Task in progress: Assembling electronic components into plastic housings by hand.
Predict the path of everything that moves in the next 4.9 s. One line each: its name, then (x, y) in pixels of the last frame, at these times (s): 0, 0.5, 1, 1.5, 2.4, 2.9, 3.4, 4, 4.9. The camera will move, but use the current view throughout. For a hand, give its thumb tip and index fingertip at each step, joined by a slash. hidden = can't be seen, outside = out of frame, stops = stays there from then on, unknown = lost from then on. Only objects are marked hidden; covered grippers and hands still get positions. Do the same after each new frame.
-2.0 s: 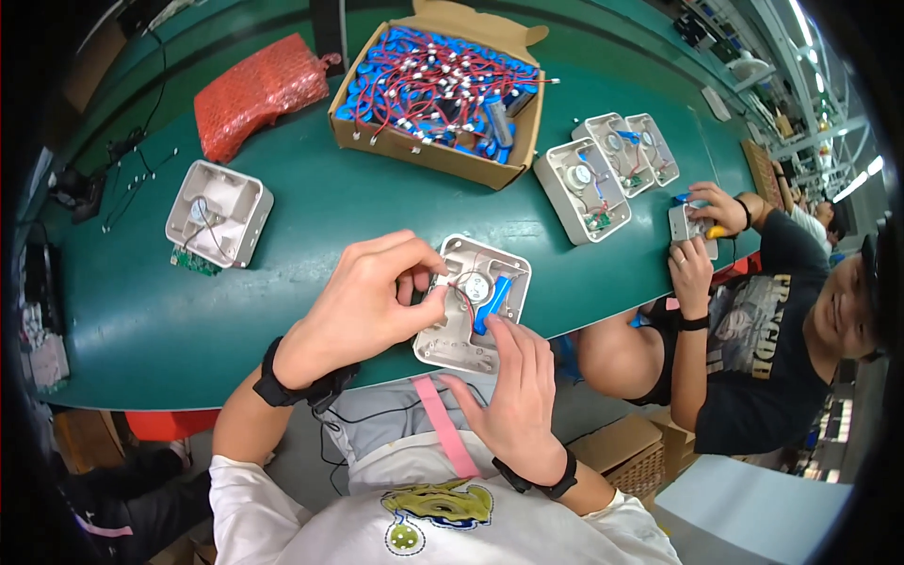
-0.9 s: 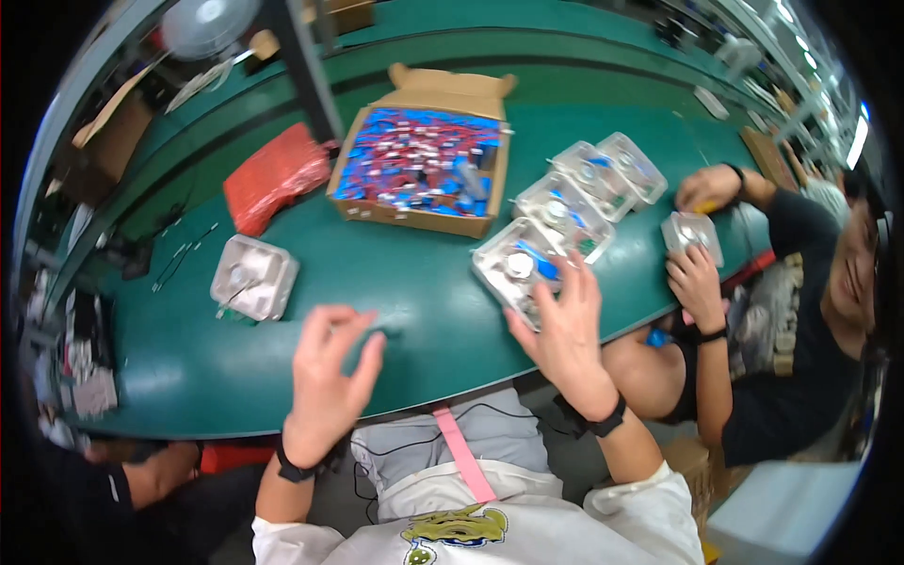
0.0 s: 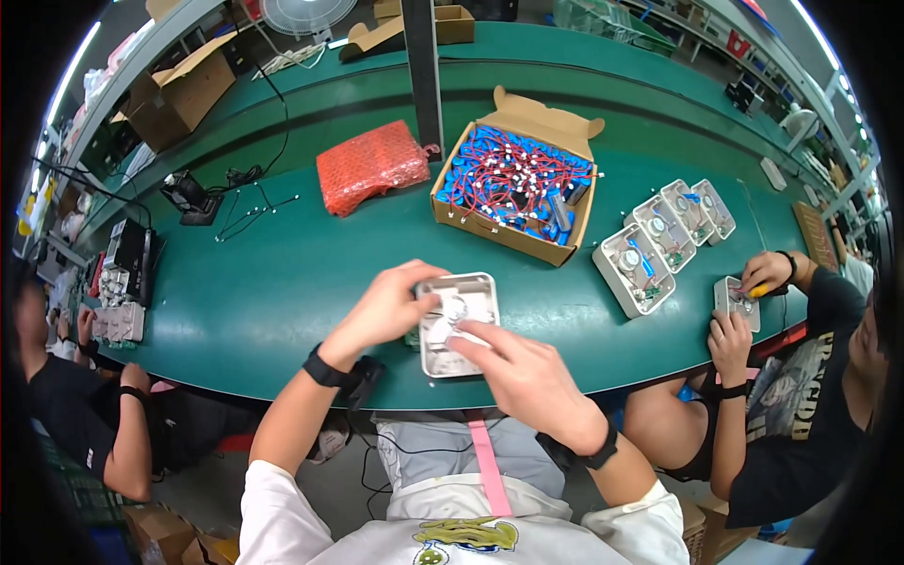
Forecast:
white plastic housing with speaker: (458, 325) (517, 352) (508, 355) stops
small green circuit board: (412, 336) (479, 322) (488, 315) (488, 310) (486, 310) (487, 312) (488, 302) stops
blue battery with wire lead: hidden hidden hidden hidden hidden hidden hidden (606, 282) (554, 334)
left hand: (434, 295)/(442, 272) (506, 290)/(508, 278) (490, 321)/(498, 304) (496, 318)/(501, 305) (498, 318)/(504, 305) (502, 321)/(507, 309) (498, 310)/(502, 301) stops
right hand: (490, 358)/(464, 345) (547, 315)/(534, 304) (571, 295)/(547, 294) (520, 318)/(525, 317) (518, 317)/(526, 319) (523, 310)/(527, 314) (566, 260)/(573, 257) (614, 271)/(616, 244) (573, 295)/(572, 282)

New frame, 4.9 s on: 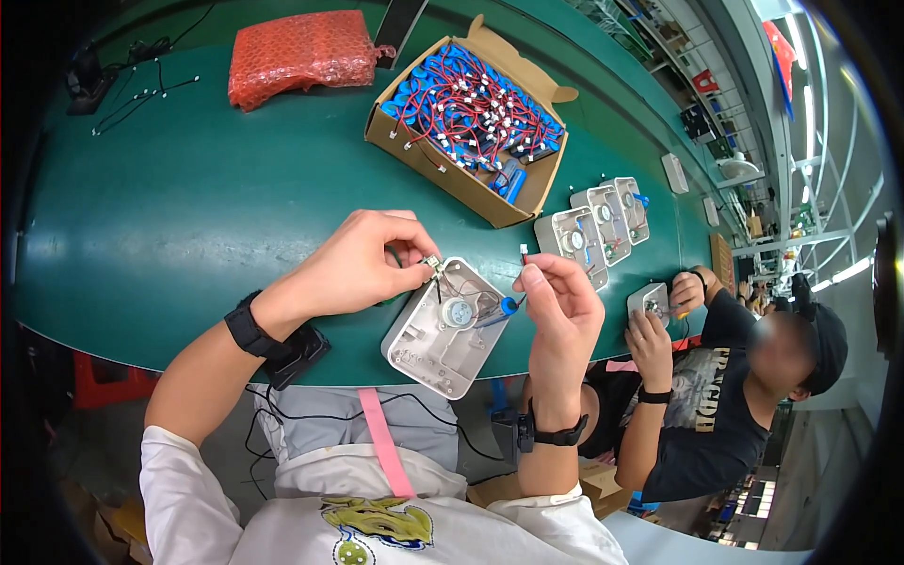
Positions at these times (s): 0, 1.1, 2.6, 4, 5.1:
blue battery with wire lead: (494, 312) hidden (459, 337) stops
right hand: (528, 272)/(527, 255) (455, 277)/(461, 278) (462, 282)/(463, 281) (493, 315)/(492, 300) (466, 316)/(466, 302)

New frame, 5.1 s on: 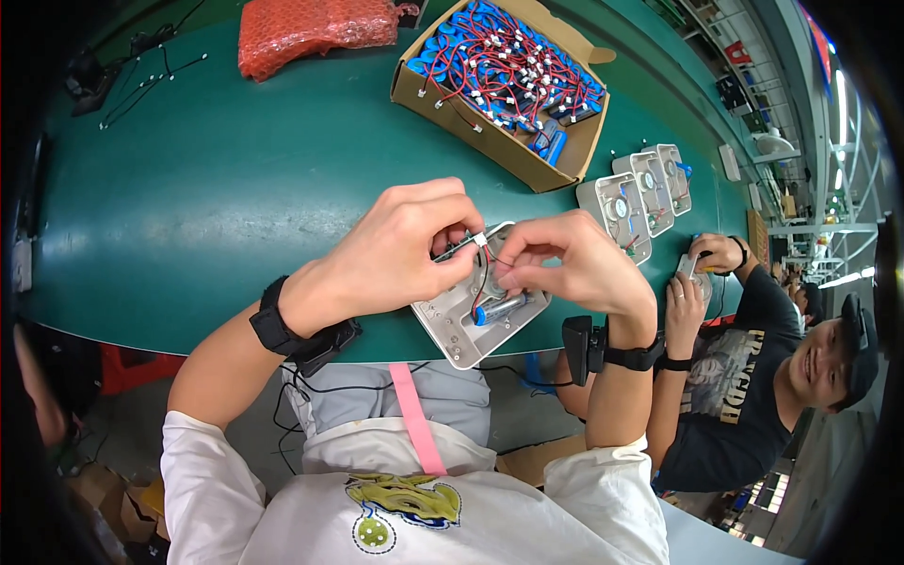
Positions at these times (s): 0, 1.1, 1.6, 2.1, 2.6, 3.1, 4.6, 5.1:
white plastic housing with speaker: (479, 298) (479, 298) (479, 298) (479, 298) (479, 298) (479, 292) (502, 285) (569, 261)
small green circuit board: hidden (455, 245) (455, 244) (458, 243) (460, 242) (484, 262) (495, 334) (552, 302)
blue battery with wire lead: (500, 308) (499, 306) (498, 305) (497, 306) (493, 309) (490, 308) (526, 287) hidden
right hand: (505, 287)/(505, 272) (495, 264)/(497, 242) (506, 281)/(501, 260) (510, 307)/(500, 286) (491, 282)/(491, 264) (493, 334)/(519, 289) (470, 348)/(501, 305) (532, 311)/(567, 274)

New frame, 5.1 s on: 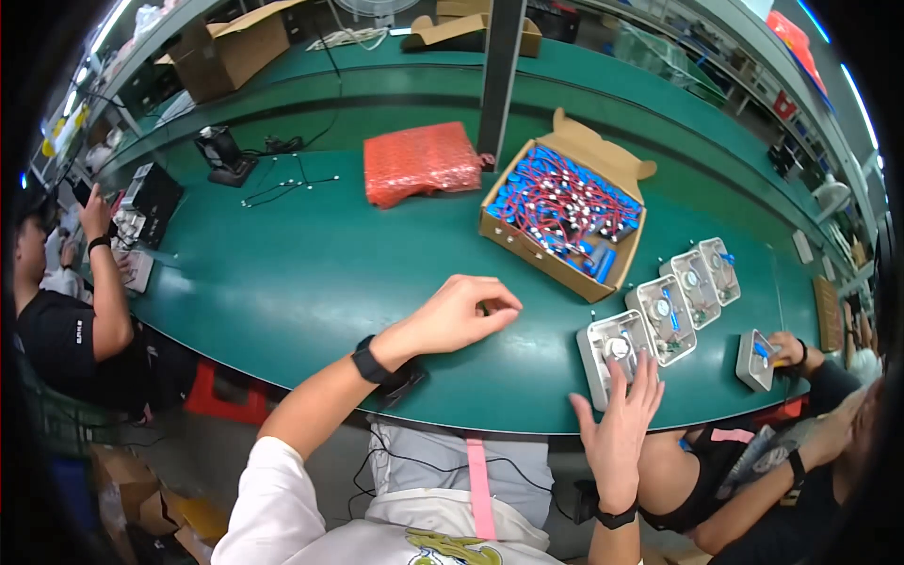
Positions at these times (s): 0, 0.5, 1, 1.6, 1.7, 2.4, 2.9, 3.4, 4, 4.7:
white plastic housing with speaker: (616, 356) (641, 330) (656, 318) stops
small green circuit board: (595, 387) (636, 365) (670, 344) stops
circuit board panels in red bubble wrap: (421, 162) (421, 162) (421, 162) (415, 160) (418, 159) (411, 155) (407, 154) (408, 171) (430, 307) (437, 352)
left hand: (509, 319)/(514, 308) (505, 300)/(507, 302) (495, 281)/(496, 284) (408, 187)/(418, 153) (409, 180)/(415, 155) (379, 102)/(376, 101) (402, 127)/(387, 80) (411, 181)/(404, 126) (414, 336)/(422, 296) (411, 247)/(416, 245)
right hand: (587, 401)/(613, 367) (630, 366)/(653, 340) (602, 374)/(619, 356) (559, 368)/(564, 369) stops

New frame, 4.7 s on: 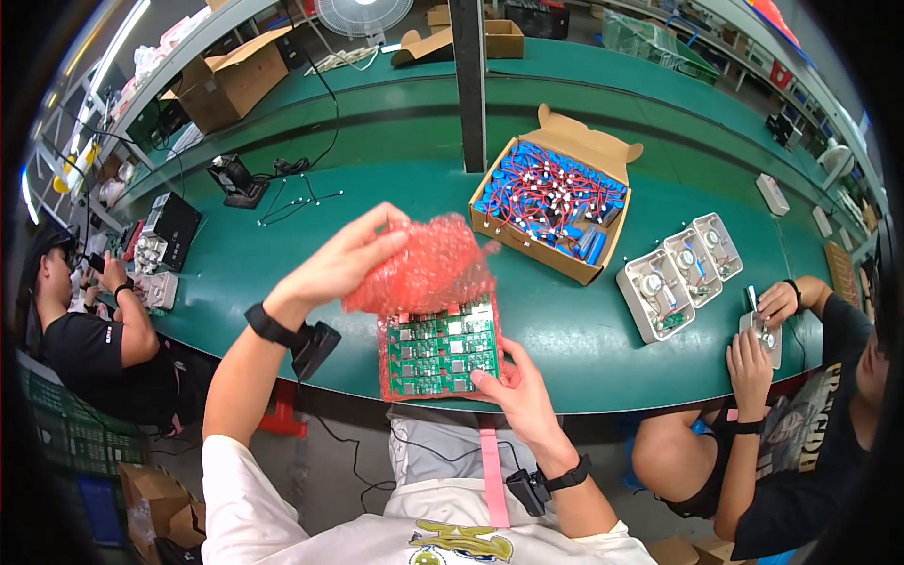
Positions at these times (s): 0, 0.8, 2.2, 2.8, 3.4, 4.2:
circuit board panels in red bubble wrap: (439, 339) (441, 361) (452, 367) (459, 374) (476, 378) (488, 292)
left hand: (408, 246)/(413, 244) (406, 292)/(409, 280) (460, 297)/(465, 304) (433, 289)/(475, 268) (404, 279)/(450, 237) (418, 225)/(432, 207)
right hand: (476, 374)/(486, 337) (482, 399)/(495, 352) (494, 409)/(506, 355) (515, 416)/(522, 356) (529, 418)/(538, 366) (569, 335)/(559, 277)

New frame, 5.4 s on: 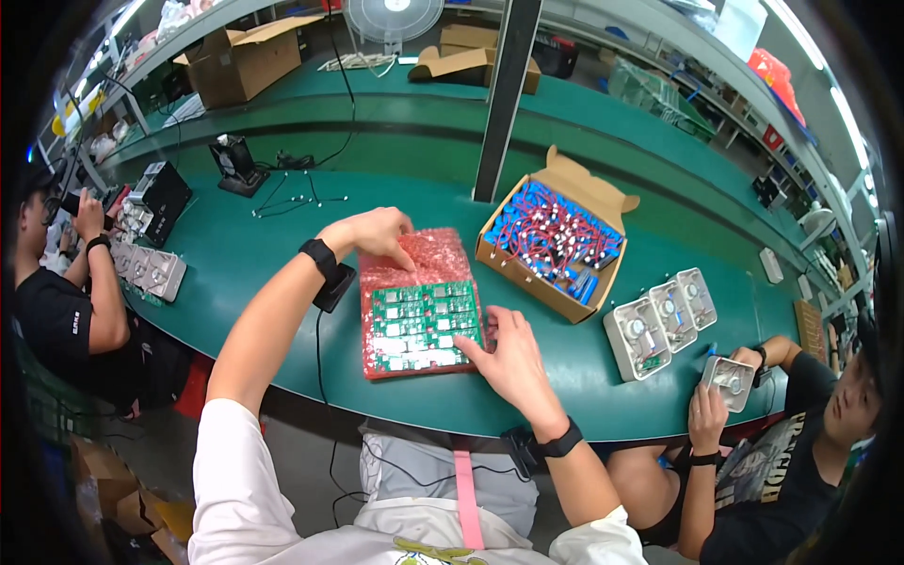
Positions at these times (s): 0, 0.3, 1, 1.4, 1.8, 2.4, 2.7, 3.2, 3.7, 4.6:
circuit board panels in red bubble wrap: (421, 323) (429, 332) (431, 377) (450, 375) (464, 368) (439, 367) (414, 321) (430, 196) (436, 186) (441, 192)
left hand: (415, 251)/(416, 218) (420, 269)/(432, 253) (428, 296)/(450, 269) (415, 350)/(448, 329) (397, 341)/(411, 327) (423, 378)/(439, 336) (393, 322)/(417, 277) (398, 187)/(422, 175) (425, 173)/(435, 154) (453, 182)/(451, 157)
right hand: (465, 346)/(495, 304) (451, 333)/(465, 284) (470, 412)/(462, 336) (492, 407)/(489, 331) (501, 403)/(503, 330) (462, 381)/(464, 318) (487, 348)/(501, 309) (505, 398)/(505, 388) stops

